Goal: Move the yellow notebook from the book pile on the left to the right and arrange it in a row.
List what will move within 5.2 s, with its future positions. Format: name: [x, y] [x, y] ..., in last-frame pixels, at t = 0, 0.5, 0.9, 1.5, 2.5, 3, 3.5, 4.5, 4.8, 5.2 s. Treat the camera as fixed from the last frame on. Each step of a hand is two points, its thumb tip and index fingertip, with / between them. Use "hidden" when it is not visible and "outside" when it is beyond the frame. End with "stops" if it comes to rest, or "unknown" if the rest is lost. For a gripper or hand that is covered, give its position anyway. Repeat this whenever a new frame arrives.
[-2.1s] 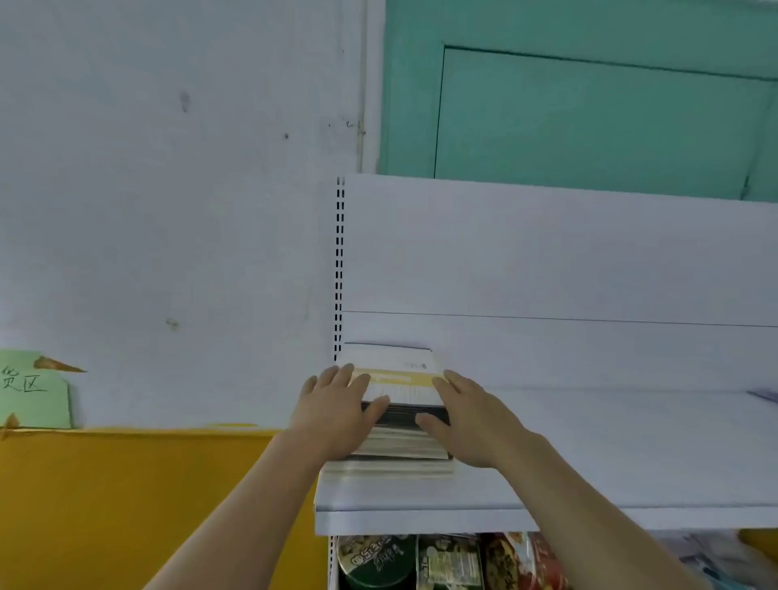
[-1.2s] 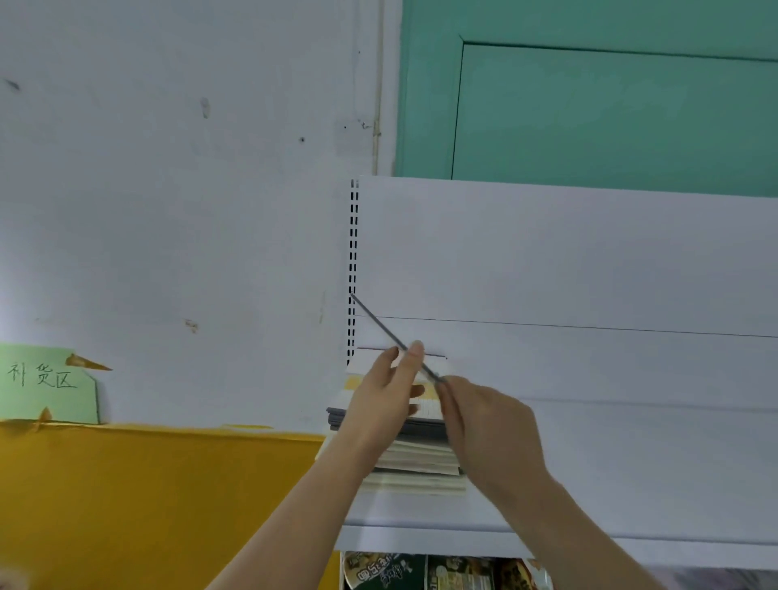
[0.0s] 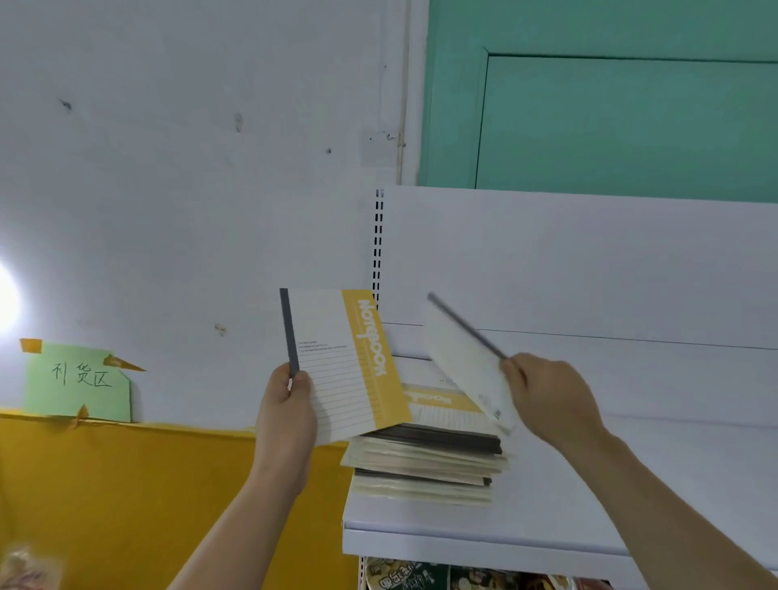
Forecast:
yellow notebook: [344, 362] [374, 331] hidden hidden hidden hidden hidden hidden hidden hidden
yellow notebook: [468, 362] [430, 357] [400, 362] [361, 375] hidden hidden hidden hidden hidden hidden
yellow notebook: [438, 410] [438, 411] [438, 412] [438, 413] [438, 375] [620, 405] outside outside stops
left hand: [297, 368]/[312, 355] [392, 370]/[406, 355] [372, 373]/[379, 359] [327, 382]/[335, 372] [407, 377]/[413, 357] [573, 405]/[580, 401] outside outside outside outside
right hand: [508, 358]/[516, 385] [413, 432]/[416, 399] [462, 413]/[459, 373] [460, 418]/[470, 435] [479, 410]/[487, 364] [647, 472]/[671, 415] outside outside outside outside

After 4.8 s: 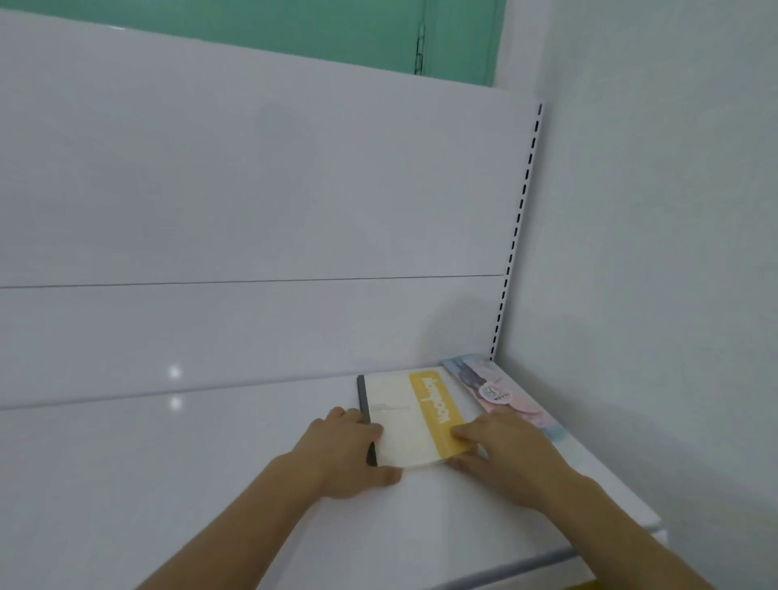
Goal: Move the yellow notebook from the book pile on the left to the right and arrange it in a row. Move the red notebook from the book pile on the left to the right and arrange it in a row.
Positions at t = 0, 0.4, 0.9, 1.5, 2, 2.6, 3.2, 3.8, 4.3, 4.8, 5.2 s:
yellow notebook: [413, 417] [412, 410] [411, 407] [412, 405] [423, 398] stops
left hand: [398, 469]/[373, 439] [400, 452]/[371, 444] [395, 445]/[374, 433] [403, 438]/[383, 415] [262, 414]/[227, 378] unknown
right hand: [449, 453]/[455, 432] [453, 442]/[464, 432] [458, 438]/[479, 430] [453, 430]/[448, 399] [296, 419]/[313, 360] outside unknown

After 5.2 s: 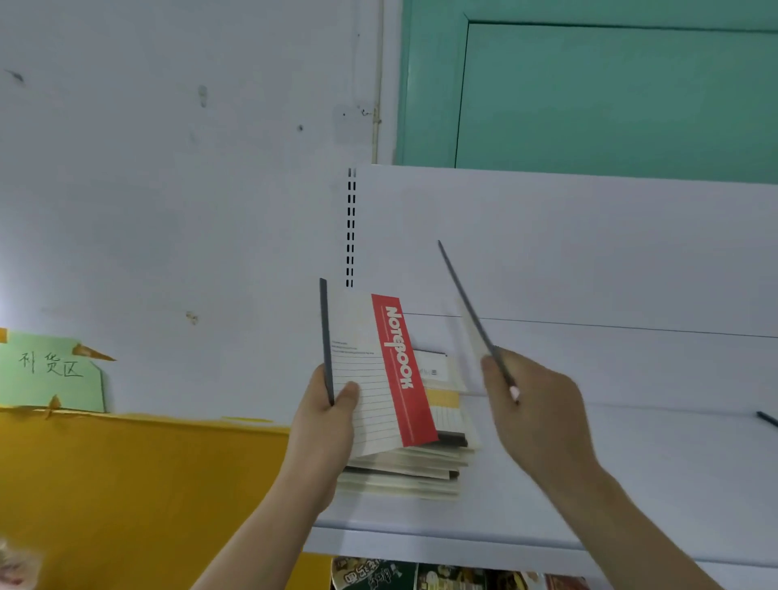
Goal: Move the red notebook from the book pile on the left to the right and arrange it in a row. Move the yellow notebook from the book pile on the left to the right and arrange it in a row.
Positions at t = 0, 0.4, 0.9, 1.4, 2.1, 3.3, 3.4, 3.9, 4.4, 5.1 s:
red notebook: [374, 371] [362, 340] [448, 360] hidden hidden hidden hidden hidden hidden hidden
red notebook: [477, 322] [419, 362] [527, 396] outside outside [766, 447] [763, 447] [743, 437] stops
left hand: [350, 375]/[357, 359] [399, 371]/[407, 361] [488, 396]/[500, 379] [748, 436]/[733, 418] outside outside/[759, 467] outside/[759, 467] outside/[732, 401] [738, 455]/[654, 420] [438, 447]/[396, 415]
right hand: [491, 358]/[482, 370] [396, 454]/[408, 409] [524, 487]/[571, 394] outside outside outside outside outside [759, 469]/[714, 416] [492, 444]/[476, 390]

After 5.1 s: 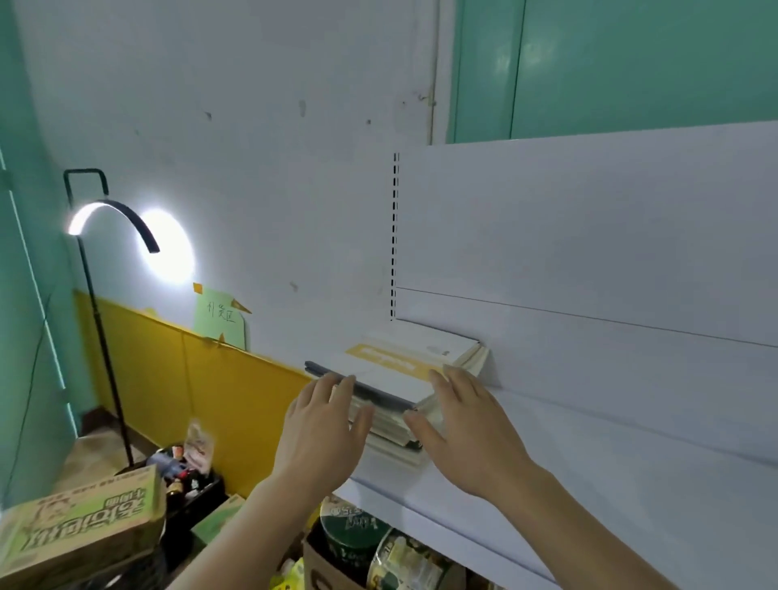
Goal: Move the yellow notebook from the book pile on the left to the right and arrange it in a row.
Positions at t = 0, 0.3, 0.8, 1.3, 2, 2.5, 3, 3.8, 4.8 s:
yellow notebook: [379, 371] [379, 371] [398, 344] [363, 328] [345, 351] hidden hidden hidden hidden
yellow notebook: hidden hidden [227, 326] [227, 326] [317, 323] [248, 307] [302, 333] outside outside
left hand: [368, 401]/[351, 369] [365, 373]/[358, 368] [320, 351]/[324, 332] [313, 336]/[320, 330] [274, 334]/[277, 320] [298, 322]/[333, 327] [364, 348]/[373, 351] outside outside
right hand: [411, 410]/[431, 363] [378, 388]/[404, 399] [381, 349]/[395, 377] [294, 387]/[311, 362] [406, 357]/[416, 389] [300, 394]/[331, 375] [346, 431]/[414, 363] outside outside

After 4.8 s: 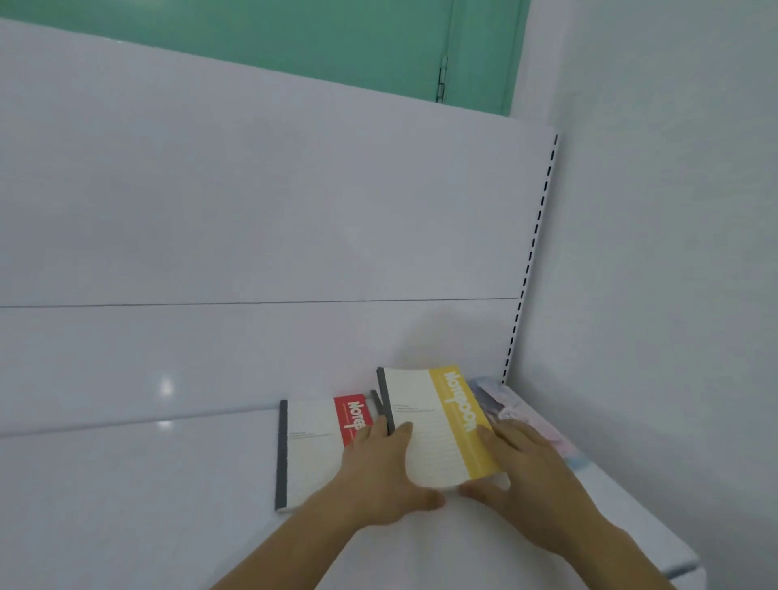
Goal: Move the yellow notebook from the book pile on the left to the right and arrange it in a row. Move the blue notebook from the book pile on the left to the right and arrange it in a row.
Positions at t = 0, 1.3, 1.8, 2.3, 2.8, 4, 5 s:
left hand: [446, 495]/[412, 425] [435, 466]/[400, 443] [240, 476]/[199, 426] unknown
right hand: [459, 486]/[476, 437] [469, 449]/[466, 414] [289, 486]/[298, 408] outside unknown

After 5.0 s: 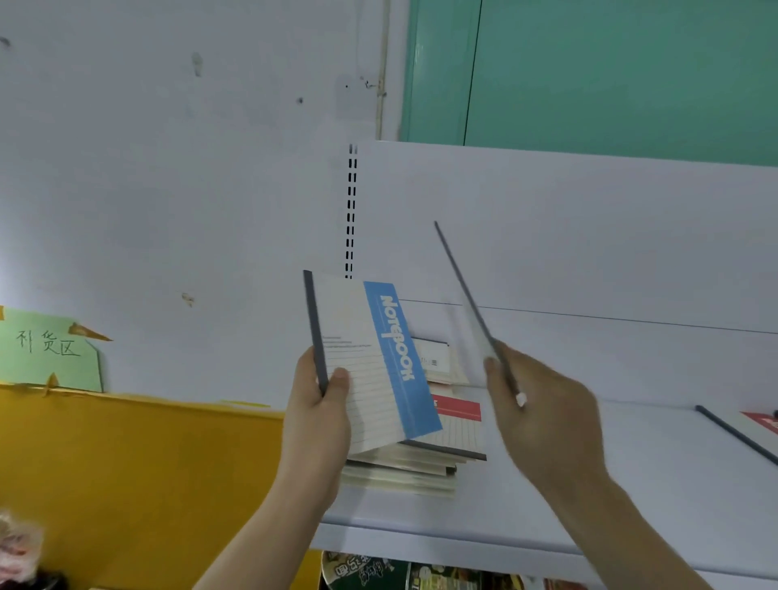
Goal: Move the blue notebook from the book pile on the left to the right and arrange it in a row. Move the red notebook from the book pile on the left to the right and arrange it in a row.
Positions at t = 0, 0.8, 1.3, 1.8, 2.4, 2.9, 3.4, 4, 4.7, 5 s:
blue notebook: [371, 361] [457, 344] hidden hidden hidden hidden hidden hidden hidden hidden
blue notebook: [478, 314] [520, 389] [717, 453] [737, 461] [682, 446] [670, 445] [670, 444] [675, 435] stops
red notebook: [452, 423] [452, 423] [452, 423] [452, 423] [452, 423] [452, 423] [452, 423] [452, 423] [452, 423] [436, 414]
left hand: [337, 362]/[337, 336] [486, 382]/[496, 360] [692, 428]/[696, 432] [755, 457]/[740, 438] [746, 479]/[683, 453] [718, 470]/[675, 440] [713, 467]/[676, 458] [683, 433]/[638, 406] [455, 442]/[419, 416] [421, 450]/[413, 438]
right hand: [497, 358]/[488, 343] [537, 465]/[581, 386] outside outside outside/[754, 447] outside/[748, 453] outside/[750, 456] [740, 451]/[698, 407] [500, 482]/[490, 403] [468, 454]/[478, 463]

